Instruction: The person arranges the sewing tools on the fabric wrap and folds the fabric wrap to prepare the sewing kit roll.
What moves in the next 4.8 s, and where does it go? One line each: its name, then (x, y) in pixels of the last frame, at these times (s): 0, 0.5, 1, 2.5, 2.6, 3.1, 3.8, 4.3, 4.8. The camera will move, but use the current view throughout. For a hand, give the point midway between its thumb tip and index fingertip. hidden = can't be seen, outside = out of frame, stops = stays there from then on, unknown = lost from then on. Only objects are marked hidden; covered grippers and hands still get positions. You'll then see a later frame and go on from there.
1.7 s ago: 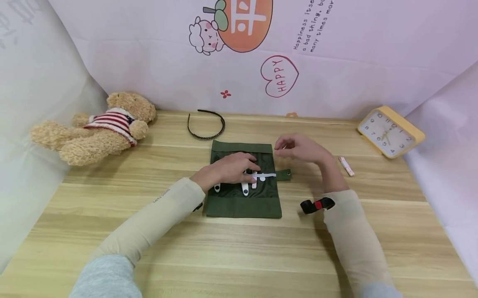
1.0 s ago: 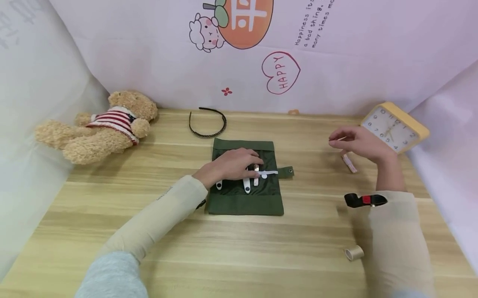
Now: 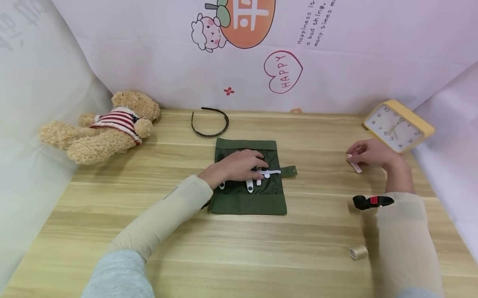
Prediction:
small pink and white sewing tool: (355, 165) (353, 159) (333, 154) (278, 158) stops
right hand: (351, 157) (348, 152) (335, 147) (284, 151) stops

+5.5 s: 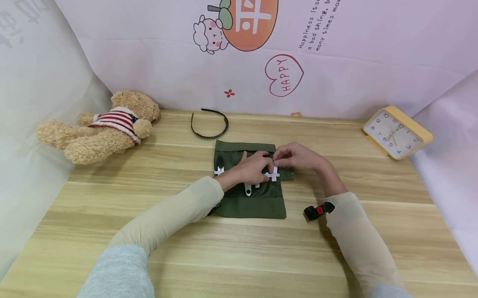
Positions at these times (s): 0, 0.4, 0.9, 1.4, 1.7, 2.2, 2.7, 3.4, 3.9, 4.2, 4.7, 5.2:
green fabric tool wrap: (247, 180) (247, 180) (247, 180) (247, 180) (247, 180) (248, 180) (248, 174) (249, 167) (249, 165) (250, 166) stops
small pink and white sewing tool: (274, 172) (274, 177) (274, 171) (274, 171) (274, 171) (274, 171) (272, 163) (267, 148) (260, 142) (257, 141) stops
left hand: (275, 177) (275, 176) (266, 160) (241, 147) (231, 147) (227, 149) (222, 151) (215, 158) (220, 164) (223, 171) (225, 177) (225, 189)
right hand: (279, 164) (277, 167) (278, 165) (268, 194) (273, 207) (274, 207) (280, 195) (283, 171) (282, 157) (279, 153) (276, 156) (278, 182)

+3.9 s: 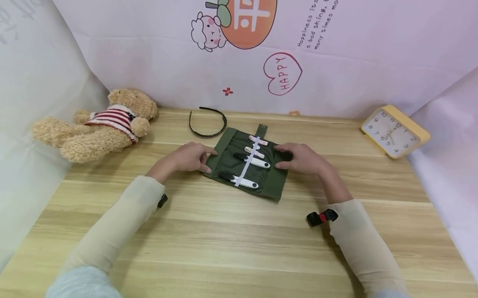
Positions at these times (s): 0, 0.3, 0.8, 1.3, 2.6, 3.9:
small pink and white sewing tool: (258, 141) (256, 140) (254, 142) (253, 142) (249, 146) (247, 147)
left hand: (219, 163) (221, 170) (223, 176) (223, 188) (222, 182) (247, 176)
right hand: (280, 156) (277, 152) (274, 155) (276, 181) (282, 182) (279, 166)

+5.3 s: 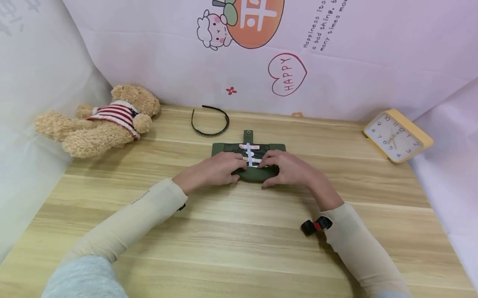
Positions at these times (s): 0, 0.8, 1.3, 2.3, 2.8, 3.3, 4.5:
green fabric tool wrap: (249, 164) (251, 177) (249, 175) stops
small pink and white sewing tool: (249, 147) (251, 167) (250, 164) hidden hidden hidden hidden
right hand: (264, 179) (268, 179) (267, 167) (264, 164) (264, 159) (264, 157) (259, 167)

